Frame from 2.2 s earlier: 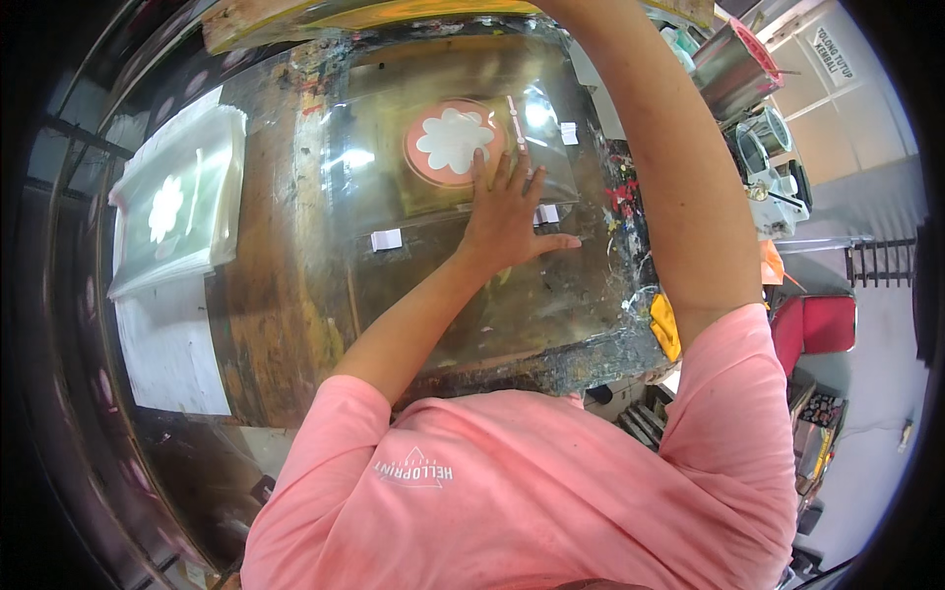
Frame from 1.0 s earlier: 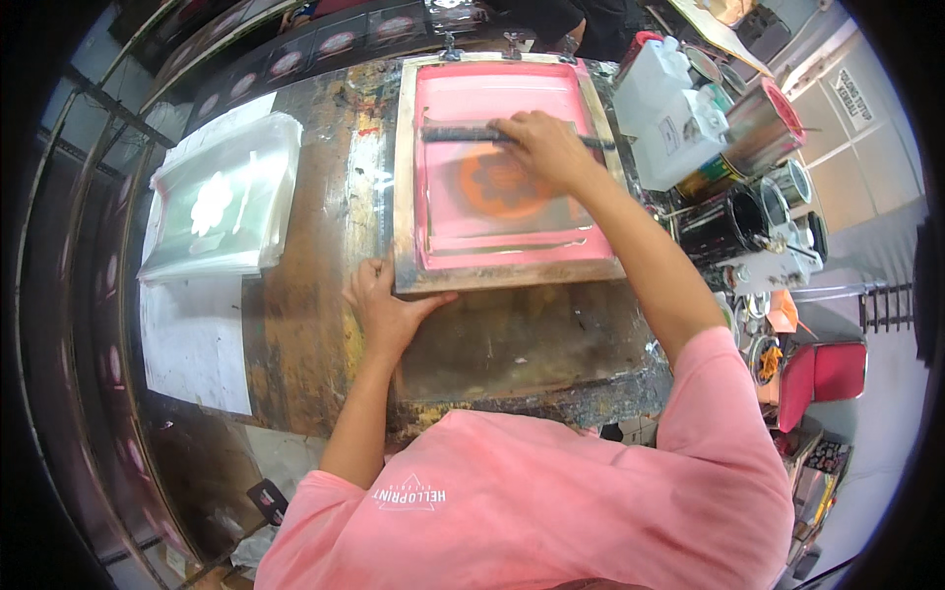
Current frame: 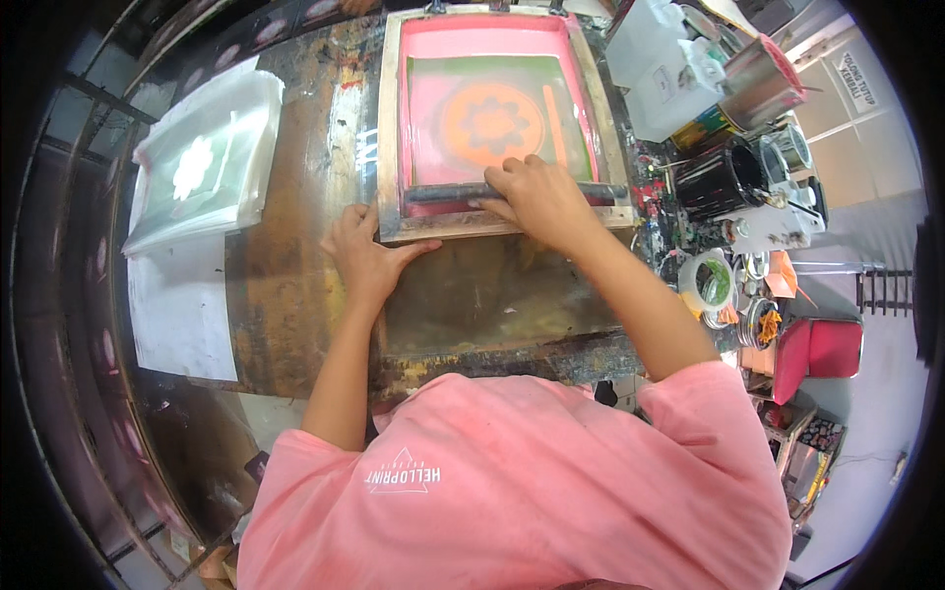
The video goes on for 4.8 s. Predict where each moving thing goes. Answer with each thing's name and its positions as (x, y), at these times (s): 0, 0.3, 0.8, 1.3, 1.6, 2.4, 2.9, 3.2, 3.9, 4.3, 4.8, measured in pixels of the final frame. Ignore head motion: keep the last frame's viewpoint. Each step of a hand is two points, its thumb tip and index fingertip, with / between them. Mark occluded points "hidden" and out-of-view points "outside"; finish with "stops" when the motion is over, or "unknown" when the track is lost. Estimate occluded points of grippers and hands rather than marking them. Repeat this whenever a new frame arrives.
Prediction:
wooden screen printing frame with pink ink: (495, 118) (496, 101) outside outside outside outside (443, 1) outside outside outside (498, 112)
dark ink-stained squeegee: (517, 193) (520, 168) (509, 86) outside outside hidden hidden hidden hidden hidden (524, 168)
clear plastic sheet with flower print: hidden hidden (507, 104) (296, 87) (202, 146) (86, 175) (86, 175) (86, 175) hidden hidden hidden
clear plastic sheet with flower print: (193, 167) (193, 167) (193, 167) (193, 167) (213, 159) (277, 138) (488, 126) (490, 129) (494, 125) (506, 127) (496, 125)
left hand: (436, 246)/(383, 209) (418, 204)/(379, 174) (454, 217)/(396, 169) (206, 171)/(178, 152) (150, 199)/(121, 193) (336, 153)/(322, 152) (577, 241)/(553, 153) (583, 250)/(560, 162) (551, 245)/(534, 149) (537, 208)/(501, 114) (433, 226)/(395, 184)
right hand: (493, 205)/(499, 177) (485, 182)/(504, 157) outside outside outside outside outside outside outside outside (488, 178)/(501, 155)

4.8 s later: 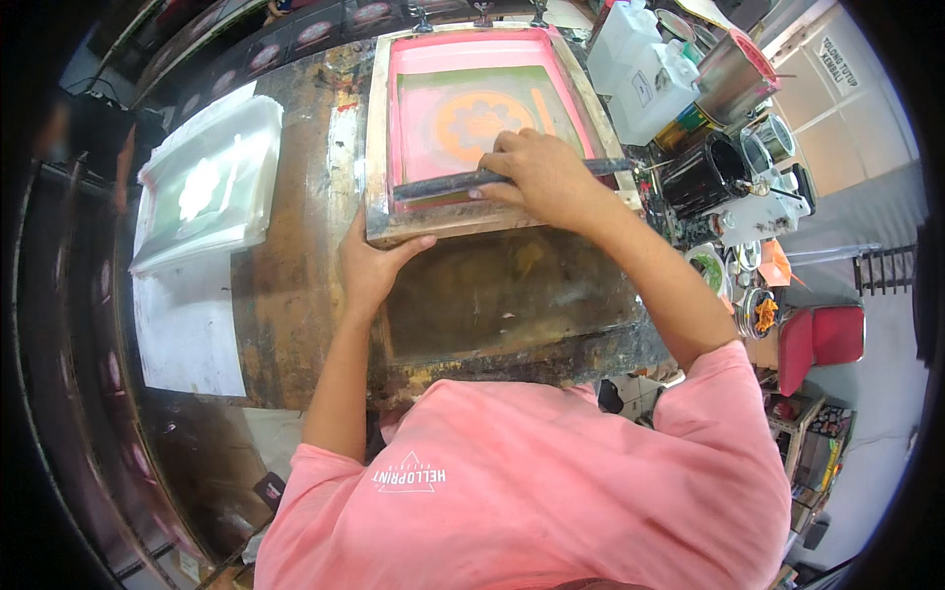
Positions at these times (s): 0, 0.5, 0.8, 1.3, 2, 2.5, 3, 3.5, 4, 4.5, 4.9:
wooden screen printing frame with pink ink: (487, 125) (439, 17) outside (449, 3) (469, 13) (448, 10) (477, 11) (501, 14) stops
left hand: (431, 237)/(394, 198) (559, 216)/(515, 147) (565, 248)/(539, 175) (567, 245)/(541, 173) (550, 255)/(515, 178) (542, 239)/(499, 161) (506, 20)/outside (504, 24)/outside (511, 29)/outside (508, 28)/outside (495, 30)/outside
right hand: (481, 188)/(492, 166) outside outside outside outside outside outside (607, 138)/(600, 118) (585, 144)/(581, 133) (591, 140)/(589, 129) unknown

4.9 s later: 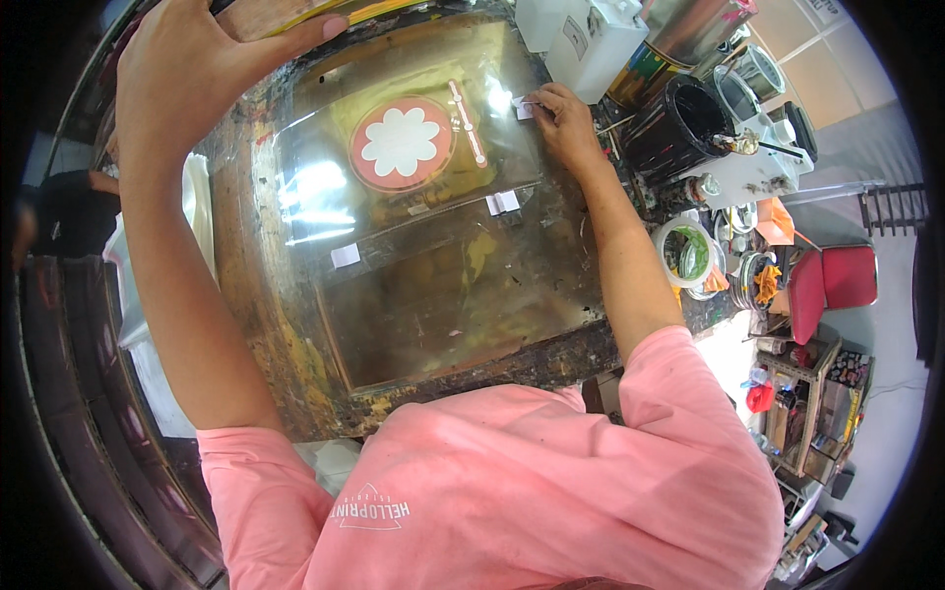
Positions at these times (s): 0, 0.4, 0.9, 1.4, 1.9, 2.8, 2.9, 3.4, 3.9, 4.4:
wooden screen printing frame with pink ink: (332, 9) (335, 10) (339, 5) (339, 5) (347, 4) outside outside (364, 12) (278, 20) (267, 31)
left hand: (329, 35)/outside (308, 44)/outside (312, 48)/outside (311, 49)/outside (312, 49)/outside (344, 31)/outside (353, 27)/outside unknown

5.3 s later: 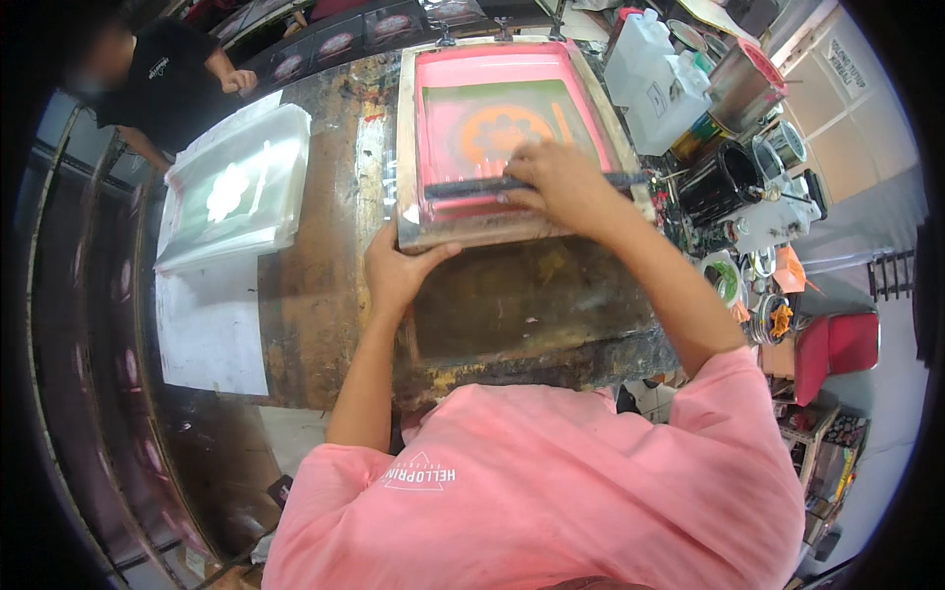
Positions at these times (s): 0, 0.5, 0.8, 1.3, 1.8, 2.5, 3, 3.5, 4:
wooden screen printing frame with pink ink: (509, 136) (502, 153) (504, 144) (512, 102) (488, 33) (465, 12) (473, 6) (509, 15) (474, 35)
dark ink-stained squeegee: (534, 184) (515, 170) (506, 94) (537, 111) (522, 51) outside outside hidden hidden
clear plastic sheet with flower print: hidden hidden hidden (509, 162) (510, 151) (264, 155) (169, 167) stops
clear plastic sheet with flower print: (227, 192) (227, 192) (227, 192) (227, 192) (227, 192) (227, 192) (213, 210) (321, 173) (497, 149)
left hand: (455, 246)/(416, 214) (461, 282)/(410, 246) (462, 276)/(412, 243) (423, 167)/(365, 141) (473, 244)/(421, 200) (185, 214)/(166, 204) (259, 223)/(245, 202) (392, 184)/(375, 181) (588, 252)/(558, 174)
right hand: (507, 199)/(512, 177) (494, 187)/(498, 162) (480, 107)/(488, 94) (497, 111)/(522, 88) outside outside outside outside outside

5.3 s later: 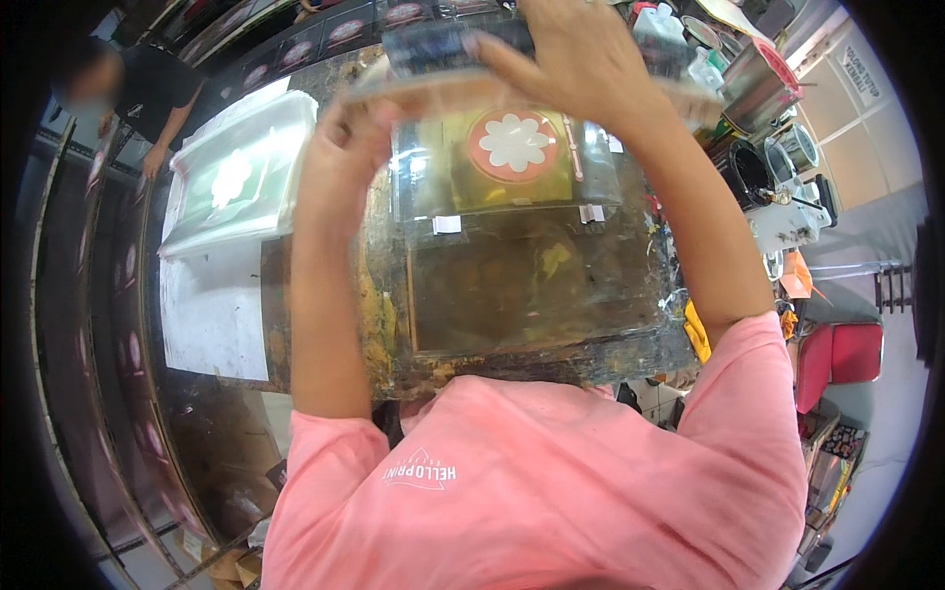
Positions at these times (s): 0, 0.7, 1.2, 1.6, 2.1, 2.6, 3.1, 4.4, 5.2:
wooden screen printing frame with pink ink: (517, 77) (512, 139) (514, 138) (515, 119) (494, 25) outside (483, 2) (466, 20) (507, 85)
dark ink-stained squeegee: (532, 47) (510, 69) (538, 208) (537, 178) (532, 118) (523, 47) outside hidden (524, 59)
clear plastic sheet with flower print: (514, 143) hidden hidden hidden (510, 133) (396, 85) (236, 150) (197, 134) hidden
clear plastic sheet with flower print: (232, 177) (232, 177) (232, 177) (232, 177) (232, 177) (232, 177) hidden (511, 140) (510, 142)
left hand: (391, 113)/(385, 99) (468, 269)/(415, 242) (463, 262)/(414, 232) (449, 212)/(420, 195) (480, 246)/(419, 198) (294, 154)/(272, 138) (201, 191)/(175, 185) (605, 257)/(577, 176) (421, 130)/(386, 108)
right hand: (485, 42)/(525, 29) (489, 76)/(490, 64) (514, 227)/(514, 200) (503, 189)/(520, 163) outside outside outside outside (464, 52)/(510, 38)

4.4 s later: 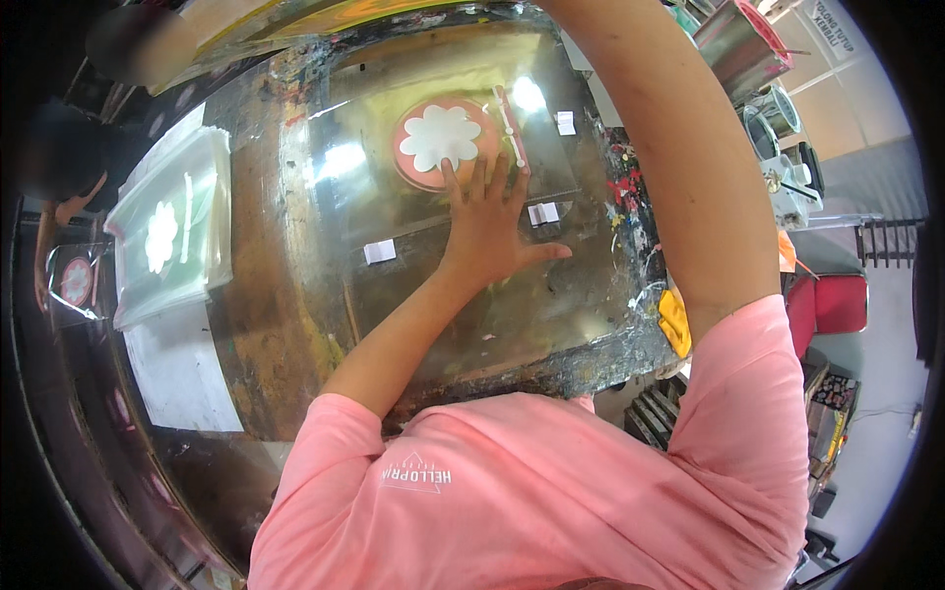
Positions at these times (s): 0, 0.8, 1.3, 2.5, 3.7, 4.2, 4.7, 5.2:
wooden screen printing frame with pink ink: (340, 21) (408, 90) (445, 135) (413, 41) outside outside (358, 24) (337, 7)
dark ink-stained squeegee: hidden (425, 53) (477, 226) outside outside outside hidden hidden
clear plastic sheet with flower print: (440, 139) (427, 156) (427, 156) (427, 156) (136, 210) (57, 316) stops
clear plastic sheet with flower print: (161, 236) (161, 236) (161, 236) (161, 236) (161, 236) (163, 242) (358, 144) (445, 141)
left hand: (563, 256)/(524, 167) (309, 175)/(282, 140) (414, 281)/(355, 244) (392, 210)/(301, 155) (130, 267)/(106, 274) (184, 250)/(181, 261) (471, 253)/(430, 166) (565, 262)/(527, 171)
right hand: outside (341, 64)/(408, 27) (459, 252)/(454, 219) outside outside outside outside outside

